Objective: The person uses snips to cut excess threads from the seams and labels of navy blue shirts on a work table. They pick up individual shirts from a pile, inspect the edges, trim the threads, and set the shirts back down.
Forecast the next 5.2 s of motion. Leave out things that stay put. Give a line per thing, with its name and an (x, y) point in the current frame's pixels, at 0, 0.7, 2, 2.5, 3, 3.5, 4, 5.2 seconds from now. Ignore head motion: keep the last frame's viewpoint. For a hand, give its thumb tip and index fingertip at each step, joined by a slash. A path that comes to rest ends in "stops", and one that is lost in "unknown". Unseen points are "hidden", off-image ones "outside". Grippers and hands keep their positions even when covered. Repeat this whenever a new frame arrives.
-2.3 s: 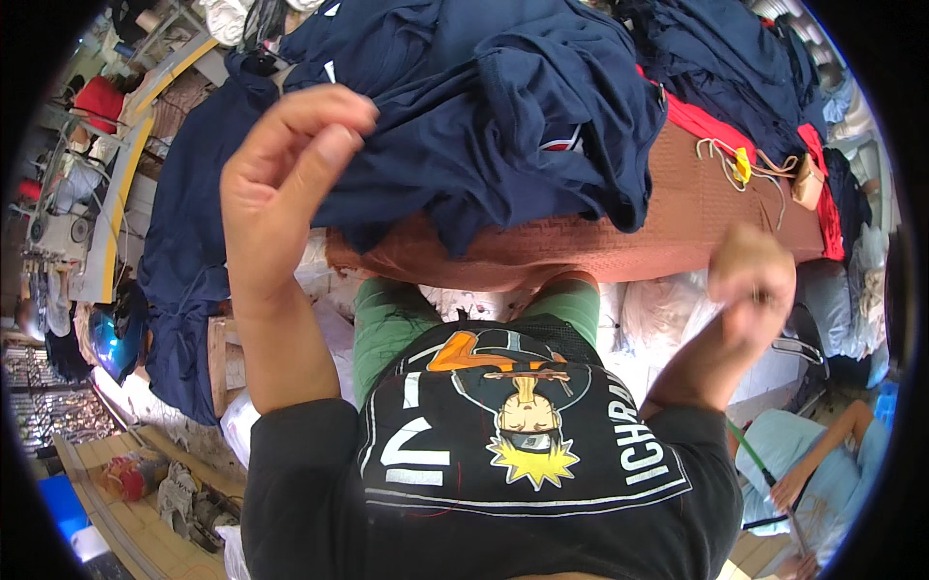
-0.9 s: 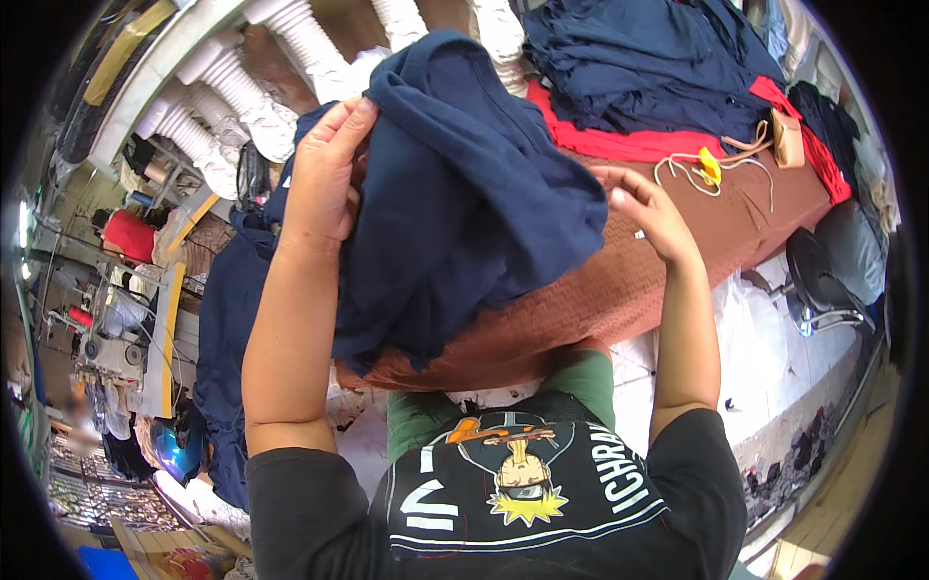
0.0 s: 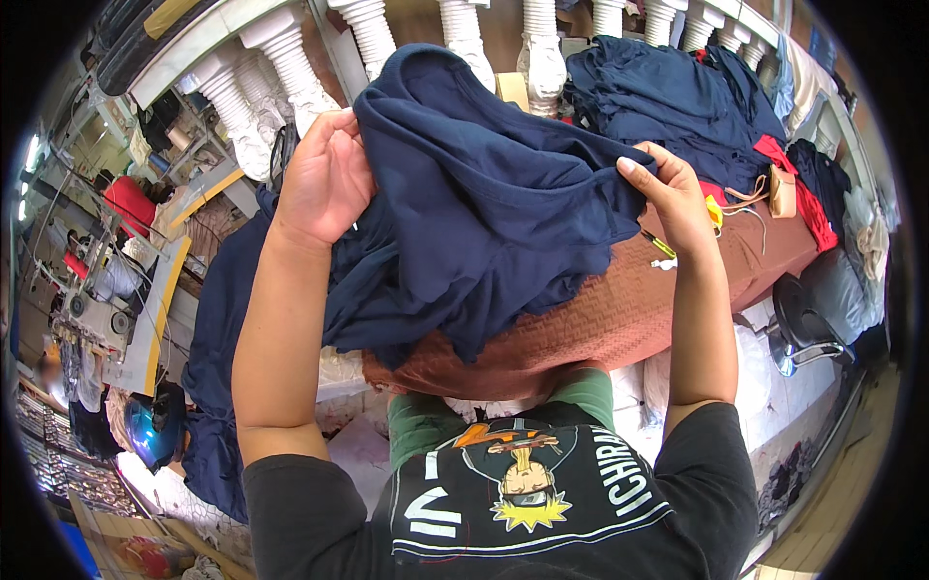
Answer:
navy blue shirt: (479, 196) (387, 206) (371, 201) (347, 244) (238, 451) (199, 455) (219, 464) (219, 464)
navy blue shirt: hidden (544, 217) (544, 217) (544, 217) (544, 217) (544, 217) (544, 217) (509, 226)
left hand: (343, 109)/(391, 102) (257, 172)/(306, 181) (270, 202)/(301, 182) (147, 266)/(170, 238) (132, 529)/(134, 523) (212, 534)/(216, 540) (253, 427)/(247, 421) (455, 263)/(463, 262)
right hand: (621, 161)/(619, 166) (587, 46)/(578, 40) outside unknown

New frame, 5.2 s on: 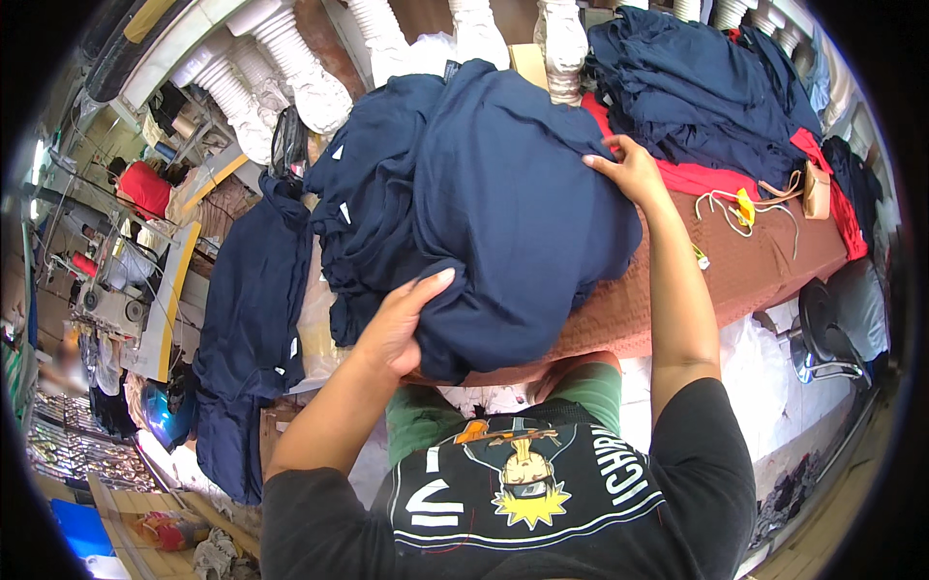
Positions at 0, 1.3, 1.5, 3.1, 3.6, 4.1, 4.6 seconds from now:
navy blue shirt: (515, 217) (514, 251) (513, 265) (477, 252) stops
yellow-handled thread snips: (700, 257) hidden hidden (703, 282) (741, 331) (783, 401) (581, 248)

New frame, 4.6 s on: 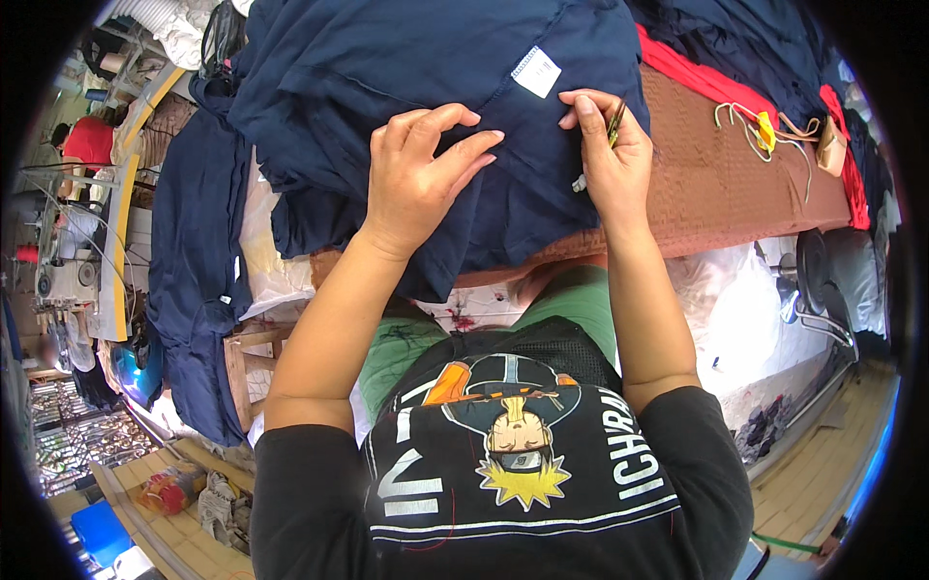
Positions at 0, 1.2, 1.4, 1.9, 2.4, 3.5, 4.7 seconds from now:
yellow-handled thread snips: (615, 123) (570, 146) (566, 158) (526, 188) (572, 169) (509, 175) (522, 175)
left hand: (483, 163)/(494, 140) (472, 177)/(462, 164) (464, 189)/(460, 172) (483, 204)/(479, 189) (462, 186)/(445, 169) (470, 202)/(462, 199) (477, 233)/(465, 214)
right hand: (580, 99)/(564, 99) (532, 140)/(539, 139) (534, 160)/(546, 147) (506, 198)/(523, 180) (538, 172)/(562, 155) (499, 184)/(502, 154) (513, 184)/(519, 158)

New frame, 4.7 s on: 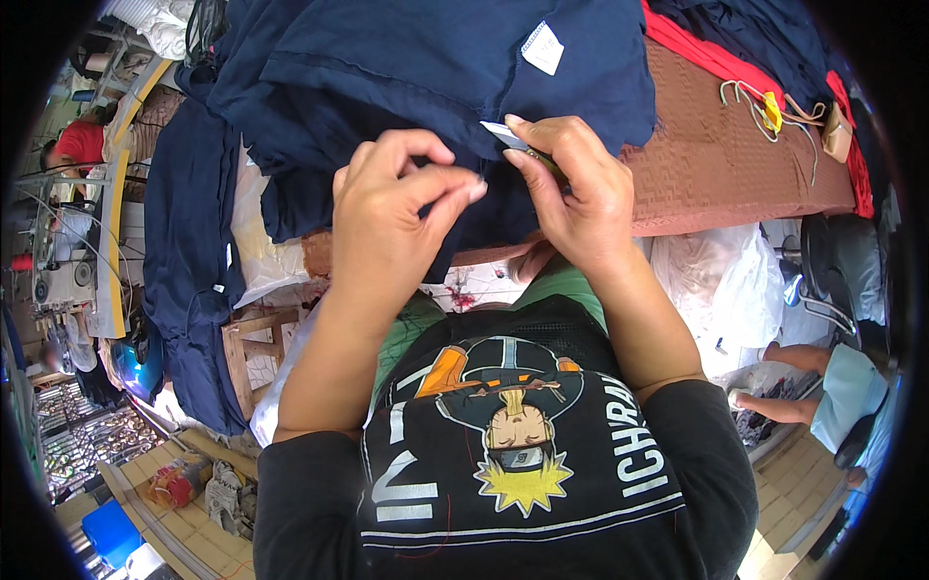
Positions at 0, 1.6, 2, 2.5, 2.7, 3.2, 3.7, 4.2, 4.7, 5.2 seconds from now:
navy blue shirt: (457, 94) (457, 94) (463, 81) (445, 48) (456, 36) (438, 49) (442, 46) (417, 34) (401, 66) outside
yellow-handled thread snips: (523, 145) (573, 101) (618, 132) (623, 31) (666, 8) outside outside outside outside hidden
left hand: (475, 208)/(462, 188) (447, 140)/(403, 145) (346, 24)/outside outside outside outside outside outside (237, 43)/(228, 55) unknown
right hand: (513, 155)/(519, 127) (559, 111)/(573, 82) (601, 135)/(601, 105) (584, 35)/(595, 49) outside outside outside outside outside (797, 46)/(799, 42)

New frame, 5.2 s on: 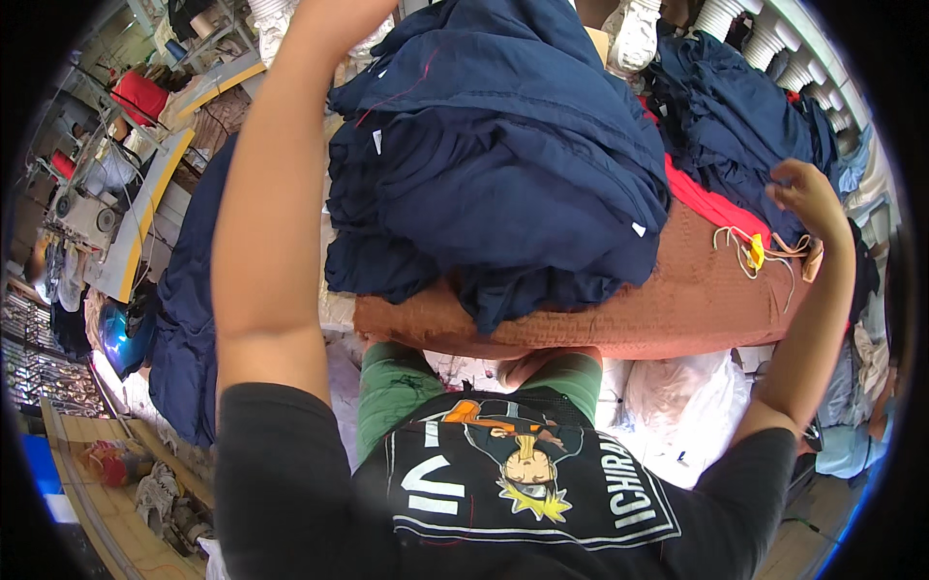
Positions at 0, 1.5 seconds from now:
navy blue shirt: (523, 145) (536, 181)
left hand: outside (502, 155)/(504, 132)
right hand: (770, 189)/(773, 183) (561, 147)/(552, 128)

